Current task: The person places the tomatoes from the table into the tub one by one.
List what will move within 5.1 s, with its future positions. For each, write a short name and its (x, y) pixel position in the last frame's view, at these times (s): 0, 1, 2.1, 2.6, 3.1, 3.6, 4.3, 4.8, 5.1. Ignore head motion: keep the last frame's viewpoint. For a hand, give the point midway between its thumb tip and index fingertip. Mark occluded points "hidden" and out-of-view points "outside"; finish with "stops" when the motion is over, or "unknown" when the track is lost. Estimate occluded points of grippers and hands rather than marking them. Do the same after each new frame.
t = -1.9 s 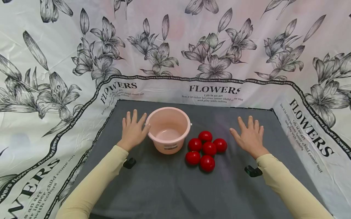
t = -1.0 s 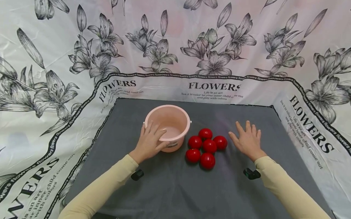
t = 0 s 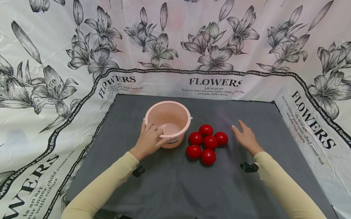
red tomato: (221, 139) (220, 139) (221, 138) (227, 130) (221, 112) (194, 107) (166, 118) (163, 121) (162, 121)
right hand: (238, 123) (224, 131) (226, 131) (232, 122) (227, 103) (201, 98) (172, 110) (168, 113) (167, 115)

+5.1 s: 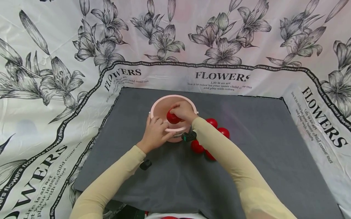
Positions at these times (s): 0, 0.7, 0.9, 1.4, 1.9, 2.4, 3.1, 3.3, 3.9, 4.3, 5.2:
red tomato: (174, 116) (180, 125) stops
red tomato: (223, 133) (223, 133) (223, 133) (223, 133) (223, 133) (223, 133) (223, 133) (222, 136) (221, 136) (221, 136) (223, 115)
right hand: (173, 110) (175, 110) (175, 109) (188, 100) (235, 103) (245, 112) (230, 127) (225, 129) (224, 128) (224, 129) (226, 107)

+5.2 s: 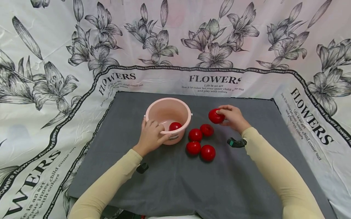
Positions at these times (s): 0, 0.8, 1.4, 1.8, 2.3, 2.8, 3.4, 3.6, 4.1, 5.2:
red tomato: (216, 116) (173, 107) (168, 115) (164, 124) stops
right hand: (219, 109) (176, 101) (170, 110) (172, 109) (171, 110) (191, 102) (233, 108) (233, 113) (223, 121) (209, 125)

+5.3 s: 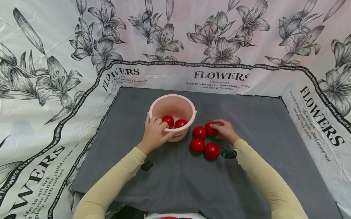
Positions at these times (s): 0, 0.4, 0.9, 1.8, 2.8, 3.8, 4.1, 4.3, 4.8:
red tomato: (211, 129) (211, 129) (215, 128) (201, 102) (176, 107) (171, 111) (167, 120) stops
right hand: (214, 123) (214, 123) (217, 121) (204, 95) (179, 101) (173, 106) (174, 105) stops

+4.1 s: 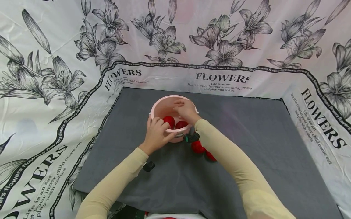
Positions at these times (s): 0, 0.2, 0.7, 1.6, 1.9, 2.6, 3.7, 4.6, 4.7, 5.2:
red tomato: (202, 134) (202, 134) (202, 134) (202, 134) (202, 134) (202, 134) (202, 134) (218, 106) (220, 101) (207, 91)
right hand: (177, 106) (176, 106) (177, 105) (232, 102) (234, 109) (212, 125) (204, 128) (222, 100) (224, 95) (211, 84)

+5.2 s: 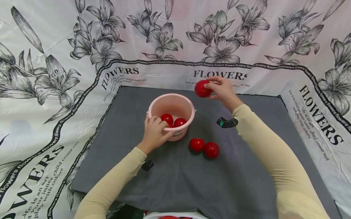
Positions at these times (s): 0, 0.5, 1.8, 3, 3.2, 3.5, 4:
red tomato: (203, 89) (184, 97) (173, 110) (179, 124) stops
right hand: (208, 82) (188, 91) (176, 105) (194, 97) (208, 95) (223, 104) (224, 122)

